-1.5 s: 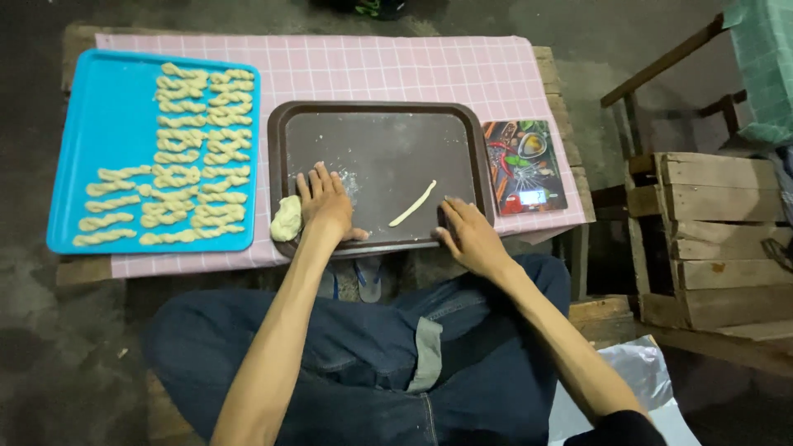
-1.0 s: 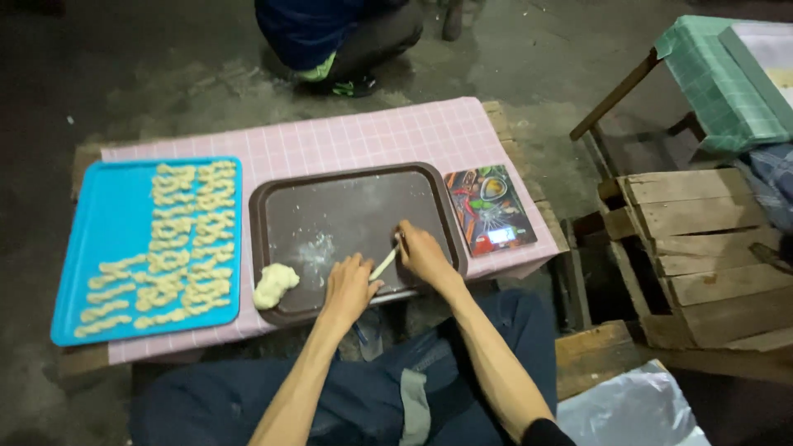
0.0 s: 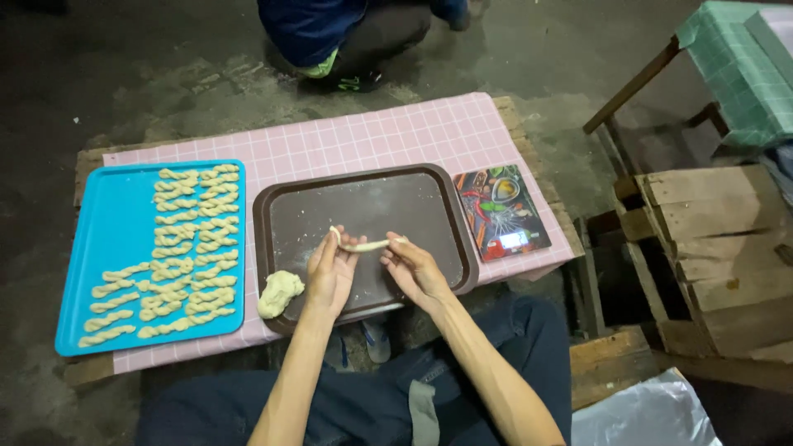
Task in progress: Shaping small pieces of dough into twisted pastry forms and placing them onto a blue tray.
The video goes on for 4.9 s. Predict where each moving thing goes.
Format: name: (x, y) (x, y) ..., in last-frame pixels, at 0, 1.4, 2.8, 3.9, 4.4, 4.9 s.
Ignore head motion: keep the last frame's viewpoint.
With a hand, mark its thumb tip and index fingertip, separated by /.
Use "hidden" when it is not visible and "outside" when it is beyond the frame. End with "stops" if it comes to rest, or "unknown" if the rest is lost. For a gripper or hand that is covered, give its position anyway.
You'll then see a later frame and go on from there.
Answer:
long dough strip (pastry twist): (364, 247) (375, 256) (372, 254) (370, 251) (382, 248) (377, 248)
left hand: (333, 233)/(343, 230) (379, 256)/(370, 241) (364, 257)/(358, 250) (359, 248)/(362, 250) (380, 260)/(378, 252) (365, 250)/(372, 258)

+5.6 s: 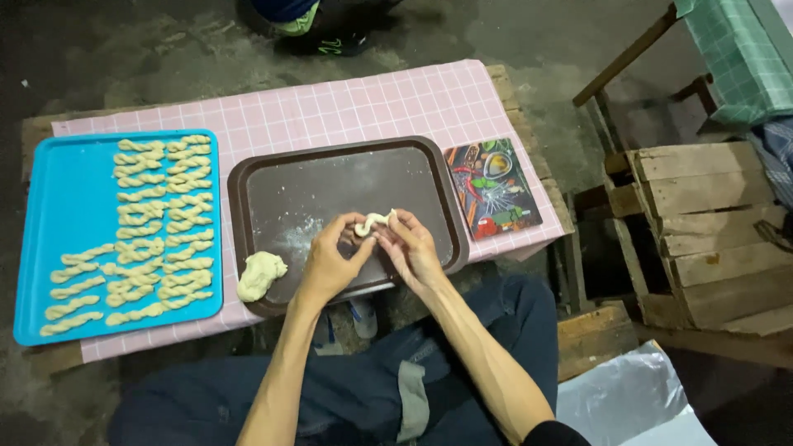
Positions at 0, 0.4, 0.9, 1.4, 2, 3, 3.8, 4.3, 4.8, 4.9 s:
long dough strip (pastry twist): (373, 221) (369, 227) (368, 222) (371, 224) (349, 233) (340, 237) (62, 255) (61, 251) (80, 242) (78, 239)
left hand: (374, 238)/(368, 222) (353, 220)/(359, 238) (351, 224)/(347, 212) (355, 233)/(357, 223) (334, 233)/(337, 247) (319, 234)/(323, 225) (59, 233)/(45, 258) (61, 233)/(7, 239) (68, 232)/(20, 230) (68, 228)/(11, 221)
right hand: (391, 217)/(391, 212) (383, 220)/(383, 216) (390, 218)/(390, 213) (393, 217)/(396, 213) (367, 233)/(371, 225) (360, 238)/(360, 233) (72, 253)/(74, 252) (86, 255)/(88, 255) (104, 237)/(118, 245) (96, 226)/(115, 238)

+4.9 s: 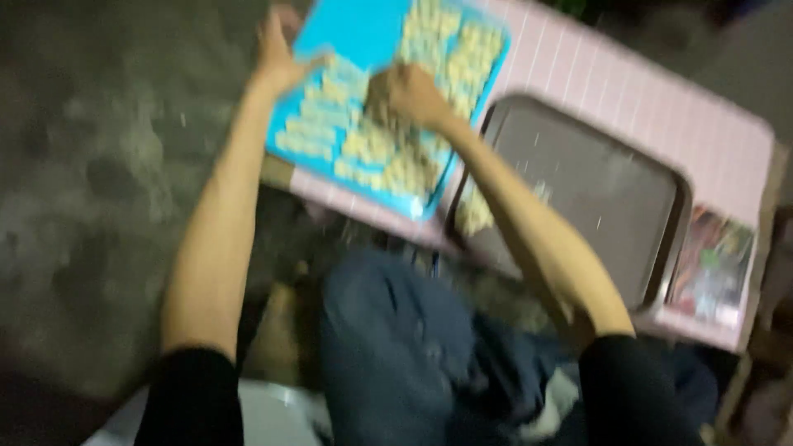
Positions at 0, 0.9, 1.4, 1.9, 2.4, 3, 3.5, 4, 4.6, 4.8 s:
long dough strip (pastry twist): (347, 68) (348, 80) (347, 84) (358, 87) stops
small dough piece: hidden hidden hidden hidden hidden (508, 225) (575, 268) outside outside outside
left hand: (329, 48)/(291, 7) (332, 69)/(328, 63) (336, 64)/(328, 71) (352, 40)/(347, 25) (476, 217)/(483, 195) (490, 213)/(489, 214) (483, 208)/(485, 202) (477, 241)/(468, 192) (490, 247)/(468, 200) (496, 248)/(477, 204)
right hand: (387, 71)/(378, 91) (566, 168)/(538, 160) (553, 221)/(528, 209) (549, 238)/(541, 223) (495, 234)/(493, 223) (503, 230)/(498, 224) (571, 264)/(566, 249) outside/(748, 432) outside outside

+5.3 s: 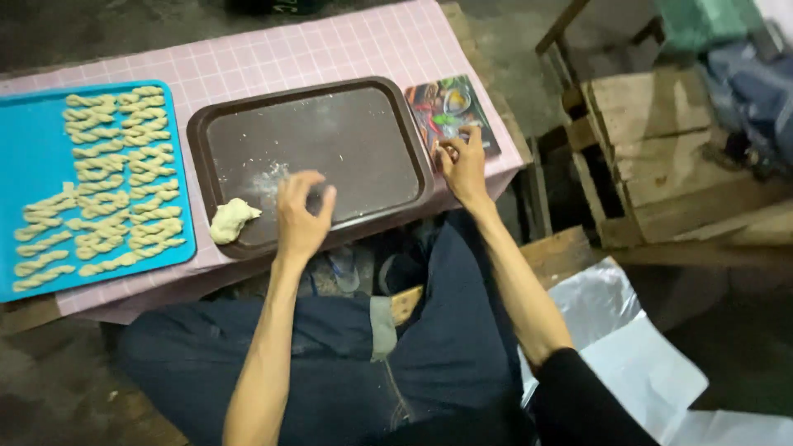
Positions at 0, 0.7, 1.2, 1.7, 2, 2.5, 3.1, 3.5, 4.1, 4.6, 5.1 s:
small dough piece: (556, 193) (450, 135) (448, 136) (386, 177) (342, 206) (343, 189) (346, 167) (296, 225) (351, 173) (334, 180) (338, 176)
left hand: (329, 186)/(323, 180) (329, 205)/(323, 198) (324, 203)/(318, 196) (307, 195)/(305, 192) (293, 170)/(320, 168) (327, 192)/(343, 161) (326, 197)/(347, 163) (242, 194)/(282, 153) (249, 168)/(259, 169) (304, 181)/(286, 164) (309, 181)/(284, 161)
right hand: (440, 148)/(443, 145) (480, 142)/(482, 129) (455, 136)/(452, 132) (443, 134)/(447, 126) (351, 200)/(345, 190) (349, 148)/(343, 122) (357, 137)/(355, 109) (301, 246)/(292, 223) (361, 182)/(350, 170) (333, 201)/(337, 172) (294, 124)/(315, 91)

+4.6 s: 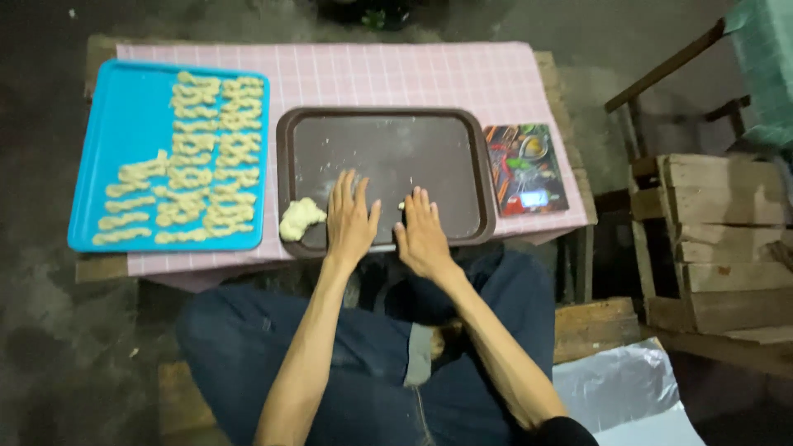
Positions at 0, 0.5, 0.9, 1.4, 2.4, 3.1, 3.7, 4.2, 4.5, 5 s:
small dough piece: (404, 206) (409, 203) (413, 201) hidden hidden hidden (418, 217) (411, 202) (406, 193) (410, 204)
left hand: (377, 201)/(364, 182) (381, 202)/(361, 178) (382, 200)/(361, 176) (382, 201)/(362, 177) (380, 200)/(360, 176) (379, 200)/(360, 176) (378, 198)/(359, 175) (378, 198)/(359, 175) (380, 200)/(360, 176) (401, 212)/(395, 186)
right hand: (398, 225)/(408, 198) (377, 144)/(403, 118) (388, 220)/(408, 188) (377, 149)/(403, 122) (380, 162)/(406, 137) (379, 152)/(401, 123) (398, 245)/(419, 214) (378, 143)/(401, 115) (388, 204)/(406, 174) (427, 212)/(427, 206)

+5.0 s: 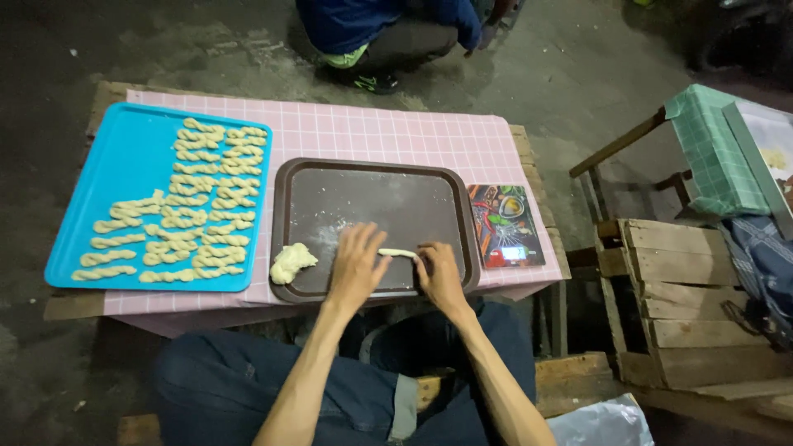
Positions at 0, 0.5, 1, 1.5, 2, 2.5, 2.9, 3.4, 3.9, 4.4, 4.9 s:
small dough piece: (398, 253) (409, 257) (382, 245) (384, 248) (383, 248) (379, 235) (375, 250) (379, 248) (371, 215) (380, 249) (375, 234)
left hand: (389, 259)/(386, 235) (400, 264)/(405, 262) (385, 251)/(389, 247) (385, 254)/(388, 250) (384, 254)/(388, 248) (383, 250)/(384, 246) (377, 259)/(378, 246) (363, 260)/(354, 235) (361, 271)/(340, 232) (361, 272)/(340, 232) (357, 281)/(339, 233)
right hand: (414, 261)/(414, 255) (420, 257)/(419, 252) (518, 229)/(511, 233) (508, 253)/(520, 254) (635, 401)/(634, 354) (496, 201)/(500, 204) (381, 252)/(374, 235) (395, 257)/(396, 238) (348, 216)/(369, 191) (357, 290)/(371, 259) (347, 235)/(360, 209)

